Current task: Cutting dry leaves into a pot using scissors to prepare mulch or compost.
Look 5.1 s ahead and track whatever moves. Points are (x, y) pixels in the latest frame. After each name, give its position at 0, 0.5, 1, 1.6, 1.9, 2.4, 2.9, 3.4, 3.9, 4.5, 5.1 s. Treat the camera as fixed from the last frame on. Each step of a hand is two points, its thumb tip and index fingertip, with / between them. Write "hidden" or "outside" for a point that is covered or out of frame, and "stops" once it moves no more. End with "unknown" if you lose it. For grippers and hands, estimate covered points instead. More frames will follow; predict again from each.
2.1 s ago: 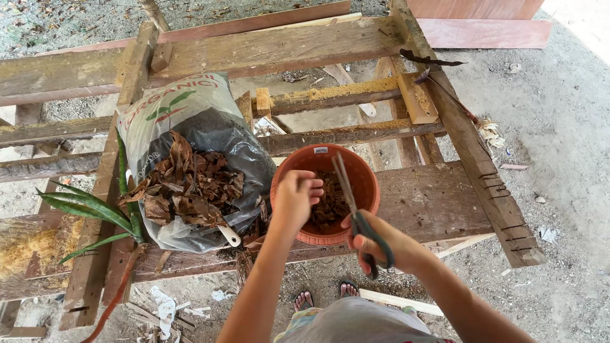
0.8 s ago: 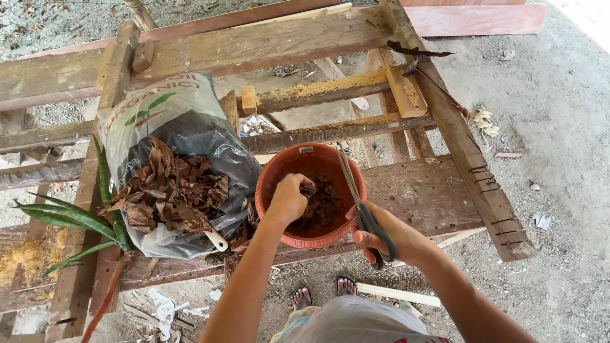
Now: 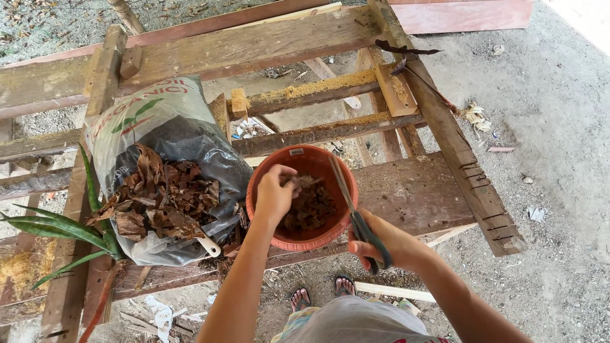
scissors with dark green handles: (353, 212) (342, 214) (351, 210) (335, 217) (335, 217) (330, 219) (331, 218) (328, 221) (326, 222) (332, 222) (313, 216)
left hand: (293, 182)/(296, 174) (294, 193)/(295, 180) (303, 181)/(300, 178) (293, 183)/(297, 182) (293, 182)/(296, 179) (301, 182)/(304, 182) (287, 184)/(291, 179) (302, 187)/(293, 187) (301, 187)/(297, 187) (221, 187)/(213, 180) (178, 175)/(169, 171)
right hand: (341, 248)/(348, 237) (336, 246)/(337, 237) (343, 244)/(341, 233) (329, 253)/(325, 237) (336, 251)/(327, 233) (333, 252)/(322, 233) (327, 248)/(322, 234) (317, 253)/(322, 240) (325, 255)/(321, 239) (344, 240)/(320, 235) (319, 243)/(303, 226)

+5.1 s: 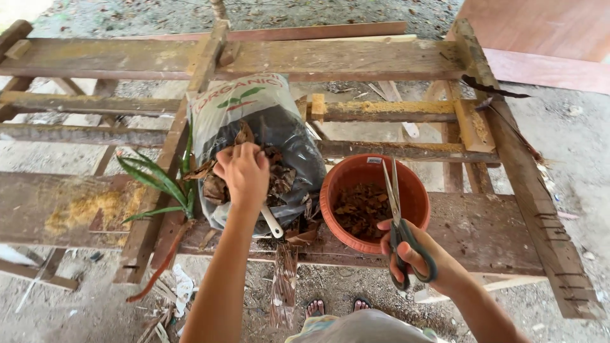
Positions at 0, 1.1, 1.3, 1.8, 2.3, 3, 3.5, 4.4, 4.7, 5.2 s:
scissors with dark green handles: (396, 222) (401, 230) (400, 232) (427, 240) (424, 249) (435, 244) (429, 252) stops
dry leaf with a long stem: (246, 152) (370, 180) (371, 184) (388, 207) (384, 213) (385, 209) (380, 203) (380, 211) (373, 202) (374, 202)
left hand: (265, 157)/(258, 152) (356, 169)/(353, 171) (354, 175)/(350, 175) (373, 199)/(372, 199) (367, 204)/(364, 204) (391, 212)/(386, 210) (388, 210)/(382, 205) (397, 212)/(386, 210) (375, 203)/(374, 205) (386, 206)/(377, 208)
right hand: (404, 247)/(378, 230) (394, 250)/(389, 250) (392, 252)/(389, 252) (444, 265)/(410, 261) (422, 271)/(419, 276) (443, 271)/(418, 263) (444, 278)/(413, 270) (435, 276)/(414, 263) (439, 276)/(415, 264) (444, 282)/(413, 263)

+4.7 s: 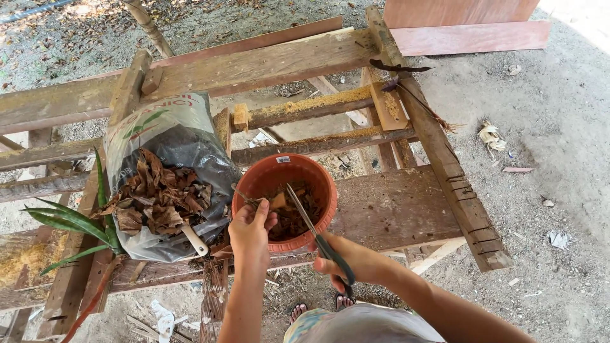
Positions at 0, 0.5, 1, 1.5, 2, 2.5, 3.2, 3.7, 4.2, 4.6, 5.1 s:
scissors with dark green handles: (316, 234) (314, 237) (313, 237) (303, 238) (287, 234) (284, 240) (288, 235) (277, 233) (283, 228) (283, 220) (289, 219)
dry leaf with a long stem: (265, 202) (264, 202) (258, 202) (273, 199) (274, 191) hidden hidden hidden hidden hidden hidden
bunch of dry brown leaves: (139, 204) (139, 204) (139, 204) (139, 204) (139, 204) (139, 204) (139, 204) (152, 193) (147, 184) (145, 166) (267, 195)
left hand: (266, 203)/(268, 204) (277, 204)/(269, 207) (273, 203)/(272, 204) (270, 216)/(270, 210) (260, 208)/(259, 206) (250, 212)/(257, 221) (182, 213)/(171, 205) (166, 219)/(163, 187) (136, 193)/(132, 183) (127, 171)/(122, 158) (256, 206)/(269, 198)
right hand: (315, 262)/(312, 254) (314, 268)/(308, 254) (303, 267)/(311, 256) (297, 276)/(301, 254) (273, 263)/(286, 257) (268, 266)/(283, 261) (277, 258)/(281, 255) (267, 260)/(272, 252) (269, 257)/(276, 247) (273, 253)/(272, 225) (269, 257)/(288, 236)

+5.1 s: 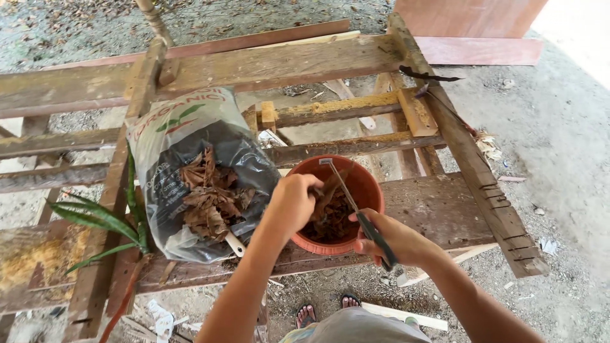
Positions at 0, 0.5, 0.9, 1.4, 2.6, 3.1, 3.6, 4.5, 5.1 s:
scissors with dark green handles: (359, 214) (363, 225) (360, 226) (362, 228) (357, 237) (354, 232) (358, 231) (354, 231) (350, 232)
bunch of dry brown leaves: (322, 191) (323, 196) (317, 194) (301, 182) (319, 193) (311, 198) (321, 191) (317, 200) (313, 197)
left hand: (313, 201)/(325, 193) (311, 207)/(329, 191) (317, 208)/(329, 204) (338, 189)/(334, 212) (325, 195)/(323, 199) (330, 222)/(330, 209) (326, 197)/(322, 186) (320, 207)/(322, 201) (316, 214)/(323, 204)
right hand: (347, 251)/(352, 231) (354, 251)/(354, 243) (357, 243)/(353, 249) (363, 236)/(356, 253) (366, 264)/(349, 260) (346, 247)/(354, 258) (363, 258)/(347, 251) (361, 259)/(345, 249) (346, 245)/(352, 260)

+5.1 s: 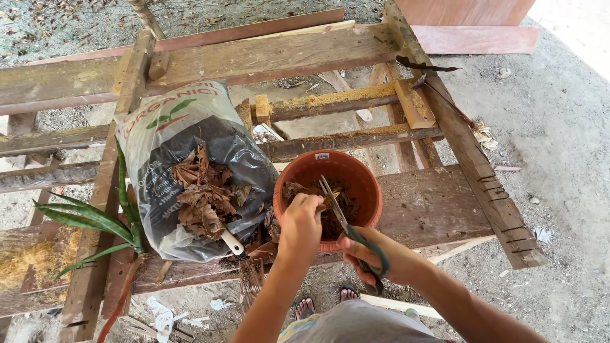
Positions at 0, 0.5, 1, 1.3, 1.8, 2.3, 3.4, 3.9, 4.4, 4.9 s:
bunch of dry brown leaves: (309, 193) (312, 195) (309, 189) (309, 195) (302, 191) (309, 193) (309, 190) (312, 190) (308, 191) (302, 183)
left hand: (311, 210)/(319, 200) (326, 214)/(331, 207) (310, 195)/(311, 183) (317, 202)/(312, 199) (322, 205)/(319, 205) (327, 203)/(326, 200) (315, 202)/(318, 196) (315, 200)/(320, 196) (318, 200)/(324, 197) (309, 188)/(309, 184)
right hand: (343, 242)/(349, 257) (365, 242)/(345, 252) (367, 254)/(348, 263) (344, 258)/(341, 248) (350, 243)/(342, 254) (357, 236)/(340, 245) (337, 246)/(345, 247) (352, 230)/(343, 249) (352, 240)/(342, 246) (363, 266)/(347, 256)

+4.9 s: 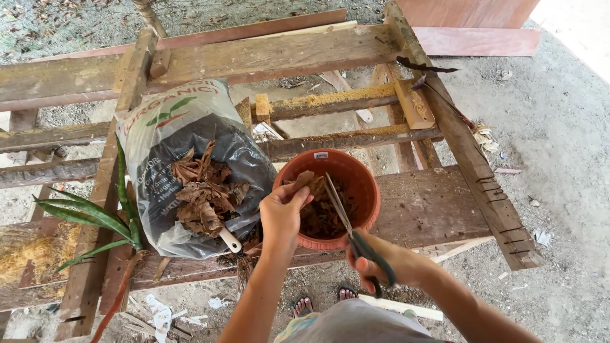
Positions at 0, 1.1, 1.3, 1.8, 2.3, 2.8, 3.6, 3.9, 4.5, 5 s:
scissors with dark green handles: (352, 234) (345, 225) (345, 222) (344, 226) (376, 211) (380, 215) (359, 215) (319, 215) (294, 224) (333, 210)
bunch of dry brown leaves: (301, 184) (313, 193) (312, 193) (306, 191) (298, 189) (301, 187) (312, 204) stops
handful of crumpled dry leaves: (202, 185) (202, 185) (202, 185) (202, 185) (202, 185) (202, 185) (202, 184) (192, 179) (183, 160) (220, 127)
left hand: (308, 189)/(308, 185) (322, 205)/(321, 205) (325, 209)/(323, 204) (318, 202)/(320, 201) (309, 207)/(308, 197) (314, 217)/(315, 191) (222, 188)/(201, 182) (222, 194)/(188, 160) (185, 167)/(170, 153) (225, 137)/(212, 120)
right hand: (361, 267)/(345, 257) (336, 251)/(340, 249) (341, 247)/(342, 245) (340, 237)/(342, 250) (364, 244)/(368, 226) (371, 249)/(376, 234) (350, 256)/(349, 222) (305, 256)/(310, 221) (272, 258)/(286, 230) (313, 241)/(322, 213)

